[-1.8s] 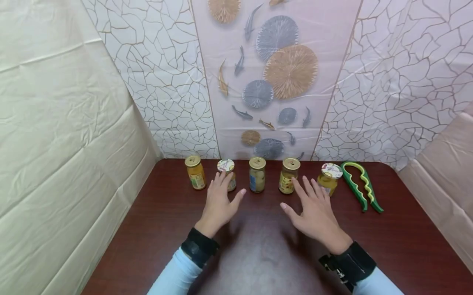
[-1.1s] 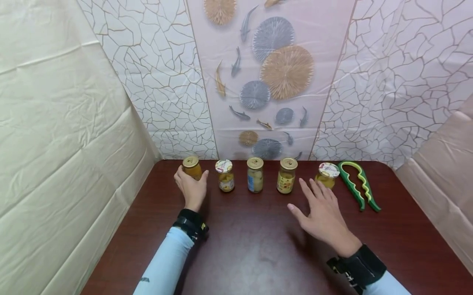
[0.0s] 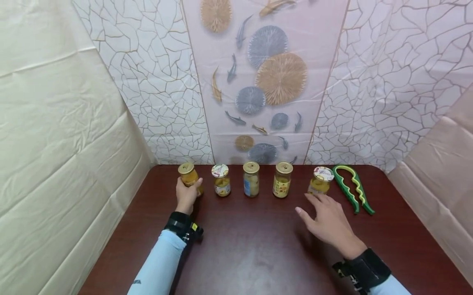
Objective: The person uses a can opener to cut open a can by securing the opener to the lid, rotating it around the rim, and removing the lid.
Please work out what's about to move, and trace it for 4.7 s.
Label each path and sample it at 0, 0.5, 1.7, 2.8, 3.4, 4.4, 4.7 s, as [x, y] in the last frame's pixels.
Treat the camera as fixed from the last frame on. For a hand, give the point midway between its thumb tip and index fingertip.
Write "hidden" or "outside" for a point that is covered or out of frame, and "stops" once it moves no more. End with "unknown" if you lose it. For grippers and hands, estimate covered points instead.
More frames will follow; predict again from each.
glass jar of orange fruit: [190, 179] [194, 186] [207, 197] [214, 198] [221, 199] [227, 200] [236, 202]
gold metal jar lid: [186, 168] [191, 174] [204, 184] [210, 186] [218, 187] [226, 188] [239, 186]
green and yellow jar opener: [353, 188] [353, 188] [351, 184] [328, 161] [286, 171] [268, 175] [256, 184]
left hand: [199, 176] [204, 181] [217, 190] [224, 190] [232, 192] [239, 194] [248, 196]
right hand: [305, 201] [338, 197] [359, 196] [338, 183] [305, 191] [286, 184] [274, 190]

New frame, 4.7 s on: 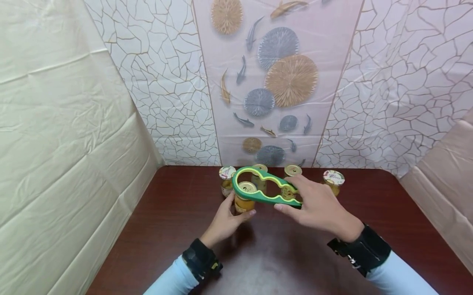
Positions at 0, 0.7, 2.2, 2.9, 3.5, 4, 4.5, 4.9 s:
glass jar of orange fruit: [245, 205] [254, 209] [255, 214] [256, 221] [254, 218] [239, 218] [234, 210] [212, 199]
gold metal jar lid: [247, 188] [259, 192] [257, 196] [258, 201] [260, 196] [292, 177] [295, 176] [304, 179]
green and yellow jar opener: [268, 188] [256, 191] [254, 196] [255, 202] [257, 196] [289, 175] [292, 175] [301, 178]
left hand: [256, 199] [268, 202] [267, 206] [267, 212] [264, 215] [252, 214] [245, 205] [221, 191]
right hand: [283, 193] [271, 195] [273, 199] [276, 200] [278, 195] [308, 180] [311, 182] [320, 186]

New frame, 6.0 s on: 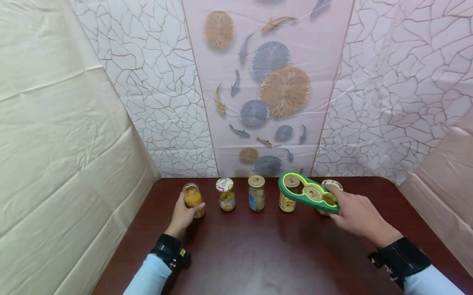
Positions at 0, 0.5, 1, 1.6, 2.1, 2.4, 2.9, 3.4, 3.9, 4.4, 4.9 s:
gold metal jar lid: [313, 193] [309, 198] [309, 199] [306, 199] [305, 201] [299, 200] [272, 208] [275, 208] [274, 208] [270, 203] [241, 211]
green and yellow jar opener: [310, 193] [306, 197] [306, 198] [303, 198] [302, 201] [296, 199] [269, 207] [271, 207] [269, 206] [275, 202] [312, 182]
left hand: [203, 196] [202, 189] [201, 190] [205, 208] [232, 213] [241, 216] [273, 205] [277, 202] [278, 202] [273, 200] [236, 201]
right hand: [328, 199] [324, 202] [325, 204] [322, 204] [321, 205] [314, 203] [291, 205] [290, 206] [288, 206] [295, 203] [329, 188]

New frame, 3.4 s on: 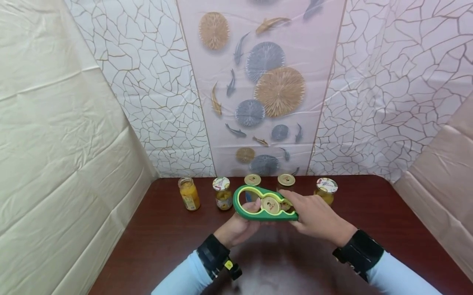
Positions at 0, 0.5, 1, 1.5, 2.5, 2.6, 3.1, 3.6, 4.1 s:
gold metal jar lid: [271, 206] [269, 206] [265, 201] [237, 209] [194, 221] [193, 221] [188, 225] stops
green and yellow jar opener: [267, 205] [265, 205] [271, 201] [307, 180] [321, 179] [321, 179] [322, 181] [322, 182] [323, 185]
left hand: [272, 200] [273, 200] [269, 198] [232, 199] [204, 220] [202, 221] [198, 225] stops
right hand: [286, 204] [283, 205] [290, 201] [324, 187] [337, 186] [337, 186] [338, 188] [339, 191] [337, 193]

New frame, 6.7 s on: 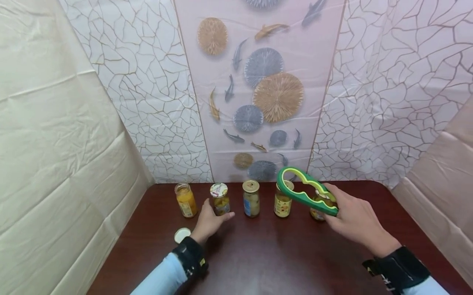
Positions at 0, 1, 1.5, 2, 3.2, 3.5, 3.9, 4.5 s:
green and yellow jar opener: [308, 192] [302, 192] [283, 195] [264, 201] [260, 203] [259, 200] [259, 197] [258, 201]
short glass jar of yellow fruit: [221, 204] [222, 204] [241, 214] [262, 220] stops
white patterned jar lid: [219, 190] [220, 192] [242, 199] [267, 201] [265, 204] [264, 201] [264, 199] [263, 203]
left hand: [226, 204] [231, 200] [251, 209] [272, 213] stops
right hand: [324, 198] [314, 196] [295, 195] [279, 199] [273, 203] [272, 200] [273, 192] [271, 198]

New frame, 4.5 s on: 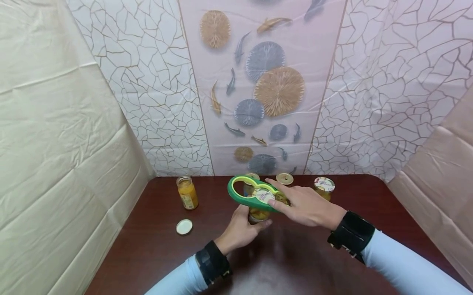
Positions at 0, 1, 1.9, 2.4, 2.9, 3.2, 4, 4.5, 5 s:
green and yellow jar opener: [259, 193] [258, 199] [255, 212] [275, 193] [284, 195] [283, 197] [284, 200] [283, 202] [281, 204]
short glass jar of yellow fruit: [259, 214] [256, 216] [258, 230] [239, 216] [222, 214] [221, 211] [222, 200] [223, 194] [223, 193]
white patterned jar lid: [264, 196] [261, 200] [259, 211] [278, 194] [287, 195] [286, 198] [287, 201] [286, 204] [283, 205]
left hand: [271, 206] [272, 209] [276, 223] [251, 211] [234, 206] [232, 204] [232, 196] [232, 190] [232, 194]
right hand: [272, 190] [268, 202] [267, 212] [284, 195] [294, 197] [294, 200] [294, 203] [294, 205] [291, 207]

